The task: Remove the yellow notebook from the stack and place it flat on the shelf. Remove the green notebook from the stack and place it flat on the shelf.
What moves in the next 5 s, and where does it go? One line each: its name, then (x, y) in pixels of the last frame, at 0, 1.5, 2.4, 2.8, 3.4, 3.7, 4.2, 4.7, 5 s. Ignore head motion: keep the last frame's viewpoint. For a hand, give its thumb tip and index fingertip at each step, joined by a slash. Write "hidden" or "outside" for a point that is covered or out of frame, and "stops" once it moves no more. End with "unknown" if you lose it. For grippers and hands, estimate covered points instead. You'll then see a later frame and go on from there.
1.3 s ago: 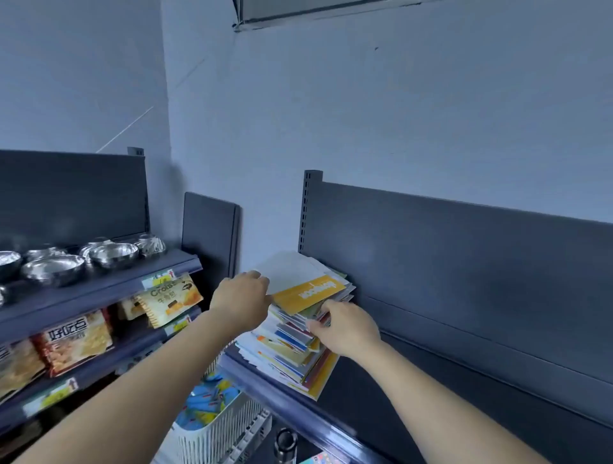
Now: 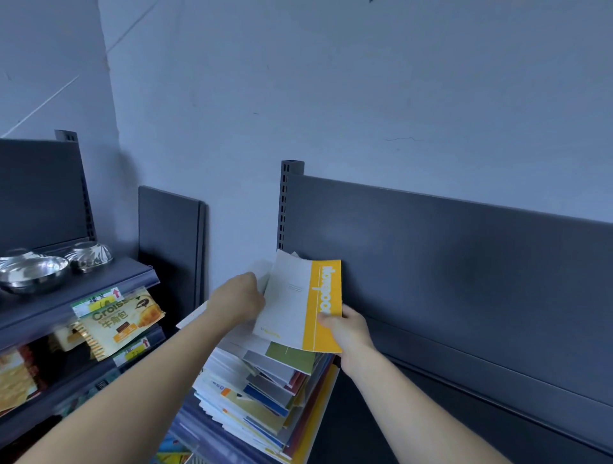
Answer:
white notebook with yellow band: (299, 301) outside outside outside outside outside outside stops
white notebook with light gray band: (241, 330) outside outside outside outside outside outside stops
left hand: (251, 291)/(250, 289) outside outside outside outside outside outside outside outside
right hand: (319, 315)/(318, 309) outside outside outside outside outside outside outside outside

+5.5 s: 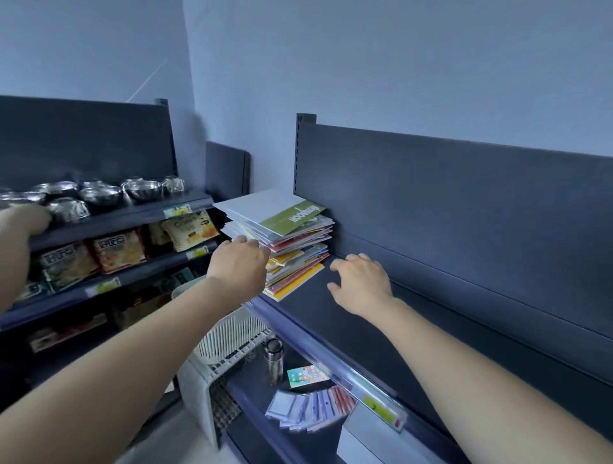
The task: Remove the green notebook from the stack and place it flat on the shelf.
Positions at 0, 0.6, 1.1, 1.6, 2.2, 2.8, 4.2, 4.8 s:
large white notebook with olive green band: (271, 210) (271, 210) (278, 209) (305, 210) (374, 250) (502, 343) (541, 428) (531, 424)
large white notebook with gray band: hidden hidden (263, 233) (267, 205) (322, 234) (409, 299) (422, 353) (424, 354)
left hand: (263, 260)/(263, 251) (244, 204)/(234, 205) (251, 200)/(236, 205) (238, 185)/(240, 190) (288, 207)/(289, 214) (374, 268)/(373, 276) (396, 344)/(385, 330) (421, 382)/(412, 348)
right hand: (327, 279)/(332, 265) (274, 214)/(301, 208) (279, 215)/(300, 215) (322, 216)/(325, 212) (393, 256)/(400, 249) (548, 352)/(558, 345) outside (561, 452)/outside

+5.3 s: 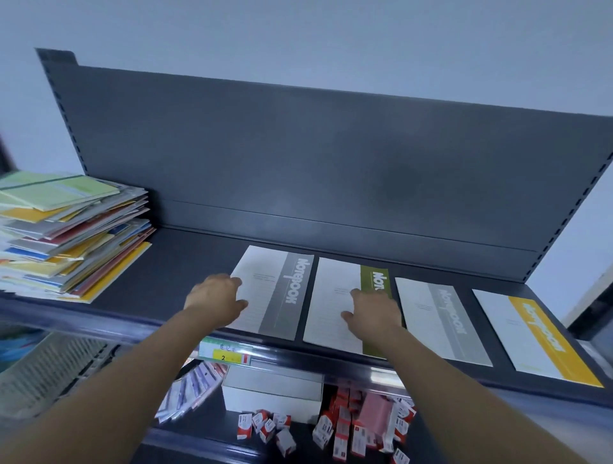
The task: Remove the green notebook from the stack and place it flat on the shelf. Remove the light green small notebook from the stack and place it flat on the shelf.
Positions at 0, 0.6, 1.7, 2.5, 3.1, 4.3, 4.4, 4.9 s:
small light green Gambit notebook: (62, 191) (62, 191) (78, 192) (118, 177) (194, 241) (196, 281) stops
small light green Gambit notebook: (21, 184) (21, 184) (19, 189) (24, 153) (127, 222) (147, 278) stops
left hand: (246, 297)/(238, 279) (70, 287)/(77, 272) outside outside (77, 226)/(81, 216) (138, 296)/(138, 289) (137, 294)/(140, 287) (130, 296)/(147, 280)
right hand: (342, 307)/(353, 293) (201, 277)/(203, 260) (32, 196)/(97, 190) (123, 187)/(125, 182) (197, 256)/(200, 251) (200, 296)/(207, 287) (186, 295)/(198, 285) (196, 304)/(191, 289)

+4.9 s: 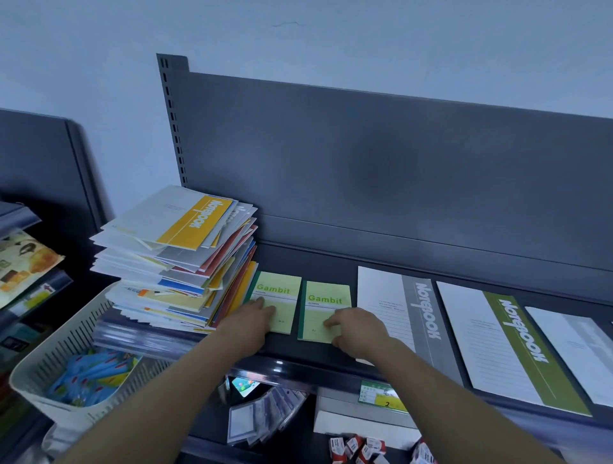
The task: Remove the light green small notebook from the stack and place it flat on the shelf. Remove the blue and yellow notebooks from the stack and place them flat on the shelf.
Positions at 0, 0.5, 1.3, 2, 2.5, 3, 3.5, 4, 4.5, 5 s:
white notebook with yellow band: (172, 217) (172, 217) (172, 217) (177, 192) (215, 191) (247, 187) (364, 223) (480, 284) outside outside
white notebook with blue band: hidden hidden hidden (184, 234) (177, 224) (192, 182) (283, 216) (375, 268) (546, 315) outside
left hand: (263, 326)/(272, 307) (248, 305)/(258, 291) (134, 220)/(127, 219) (136, 180)/(141, 177) (154, 211)/(135, 218) (157, 180)/(153, 179) (253, 229)/(245, 229) (340, 281)/(333, 283) (512, 324)/(507, 325) (584, 338)/(577, 337)
right hand: (338, 338)/(322, 318) (308, 319)/(307, 304) (190, 236)/(210, 237) (198, 209)/(212, 216) (252, 204)/(250, 211) (284, 202)/(276, 208) (397, 238)/(386, 238) (519, 301)/(506, 304) outside outside

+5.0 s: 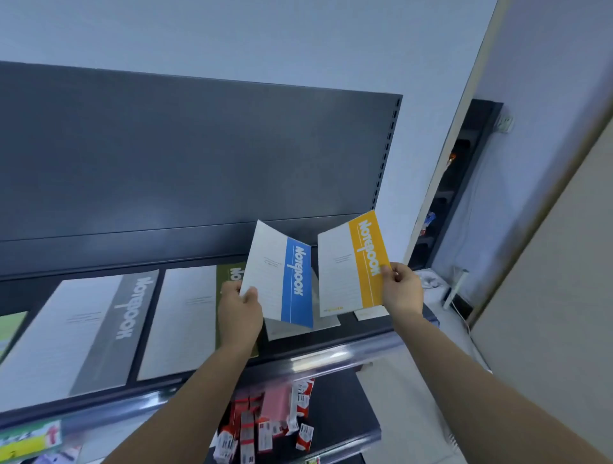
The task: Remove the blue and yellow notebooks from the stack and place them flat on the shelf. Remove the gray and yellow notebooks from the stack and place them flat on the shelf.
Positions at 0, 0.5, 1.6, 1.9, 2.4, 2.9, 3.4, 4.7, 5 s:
white notebook with yellow band: (352, 265) (361, 278) (369, 283) (370, 282) (383, 279) stops
white notebook with blue band: (280, 276) (297, 294) (309, 292) (313, 293) (313, 293) (312, 300) stops
left hand: (248, 287)/(246, 288) (276, 298)/(262, 285) (326, 310)/(297, 296) (333, 311)/(302, 299) (332, 312)/(300, 299) (334, 311)/(302, 299) (296, 312)/(273, 295) outside outside
right hand: (386, 263)/(379, 269) (394, 266)/(391, 269) (363, 305)/(378, 285) (366, 301)/(371, 275) (363, 304)/(352, 288) (362, 306)/(352, 285) (345, 298)/(340, 282) outside outside

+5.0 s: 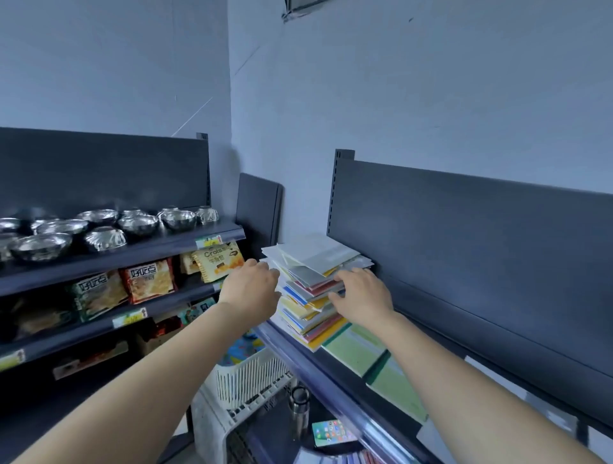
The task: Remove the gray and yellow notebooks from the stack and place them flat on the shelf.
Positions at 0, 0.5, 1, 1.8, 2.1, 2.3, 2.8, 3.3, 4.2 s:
white notebook with light gray band: (318, 253) (318, 253) (317, 247) (324, 251) (337, 241) (359, 238) (602, 376) outside hidden
white notebook with yellow band: hidden hidden (294, 257) (280, 242) (289, 228) (309, 210) (479, 321) outside outside
left hand: (281, 285)/(272, 279) (296, 246)/(287, 244) (292, 241)/(289, 241) (278, 236)/(273, 244) (283, 219)/(282, 223) (298, 214)/(299, 219) (425, 318)/(428, 332) outside outside
right hand: (330, 289)/(336, 279) (315, 257)/(340, 258) (322, 258)/(325, 260) (342, 262)/(344, 265) (360, 255)/(361, 257) (386, 259)/(384, 261) outside unknown

